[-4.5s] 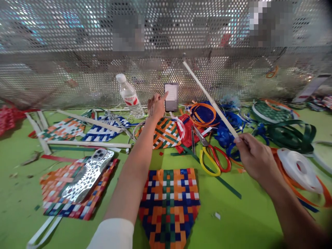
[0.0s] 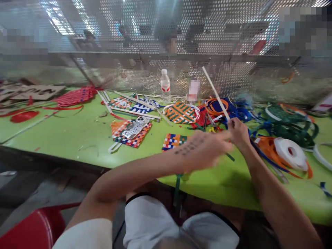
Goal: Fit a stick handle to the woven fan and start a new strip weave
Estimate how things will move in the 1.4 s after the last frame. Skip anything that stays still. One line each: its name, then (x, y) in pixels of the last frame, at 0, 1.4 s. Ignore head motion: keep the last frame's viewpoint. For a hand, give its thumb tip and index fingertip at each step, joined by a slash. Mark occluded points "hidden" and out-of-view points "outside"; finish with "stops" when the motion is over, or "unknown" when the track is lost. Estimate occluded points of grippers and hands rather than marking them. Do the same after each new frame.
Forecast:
long pale bamboo stick: (218, 97) (214, 184)
left hand: (215, 149)/(217, 152) (182, 189)/(183, 191)
right hand: (229, 122)/(228, 124) outside/(218, 236)

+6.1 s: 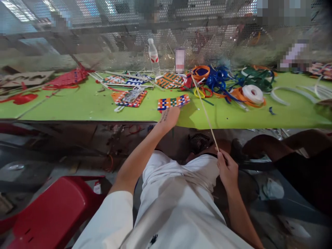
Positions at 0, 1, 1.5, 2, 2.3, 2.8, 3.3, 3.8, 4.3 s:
long pale bamboo stick: (205, 113) (186, 135) (184, 133) (185, 131) (185, 133) stops
right hand: (218, 153)/(215, 148) (210, 172)/(208, 166) (208, 172)/(206, 166) (209, 172)/(207, 166) (209, 172)/(206, 166) (205, 172)/(202, 166) stops

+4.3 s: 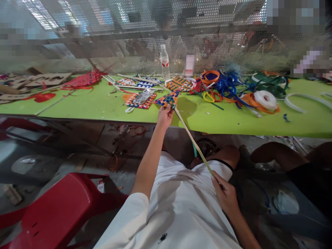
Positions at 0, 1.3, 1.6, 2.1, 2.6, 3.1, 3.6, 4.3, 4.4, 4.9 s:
right hand: (212, 179)/(210, 171) (208, 179)/(206, 173) (208, 180)/(206, 173) (207, 180)/(205, 173) (208, 178)/(205, 172) (207, 177)/(204, 171) (205, 177)/(202, 170) (208, 176)/(206, 170) stops

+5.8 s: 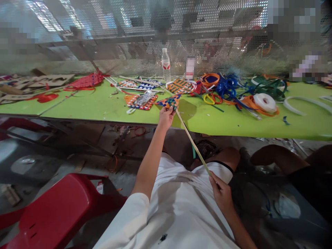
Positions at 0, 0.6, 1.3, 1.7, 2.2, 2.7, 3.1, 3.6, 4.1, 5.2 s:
long pale bamboo stick: (192, 141) (193, 141) (192, 139) (193, 140) (192, 145) (197, 160) (196, 161) (196, 162) (197, 162) (202, 158)
orange, blue and green woven fan with green tail: (169, 102) (170, 102) (168, 102) (170, 102) (173, 104) (178, 111) (177, 111) (178, 111) (179, 113) (174, 118)
left hand: (174, 106)/(171, 104) (176, 106)/(172, 104) (173, 106)/(170, 102) (175, 106)/(173, 103) (181, 115)/(182, 110) (188, 128)/(191, 128) (186, 129)/(190, 131) (187, 132)/(190, 135) (190, 134)/(193, 136) (178, 125)/(179, 127)
right hand: (209, 178)/(207, 172) (211, 178)/(205, 171) (212, 178)/(209, 172) (212, 178)/(209, 172) (207, 183)/(202, 181) (199, 164)/(196, 171) (196, 161)/(195, 171) (195, 160)/(194, 170) (196, 159)/(195, 169) (207, 170)/(202, 161)

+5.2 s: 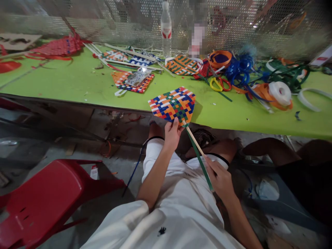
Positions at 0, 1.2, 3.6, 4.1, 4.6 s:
long pale bamboo stick: (202, 153) (168, 88) (187, 87) (199, 55) (198, 70)
orange, blue and green woven fan with green tail: (174, 106) (194, 3) (152, 13) (154, 37) (159, 47)
left hand: (178, 114)/(179, 117) (195, 19)/(192, 10) (166, 9)/(162, 7) (156, 40)/(155, 36) (164, 51)/(160, 49)
right hand: (206, 166)/(201, 156) (188, 90)/(188, 71) (184, 83)/(187, 81) (208, 57)/(210, 60) unknown

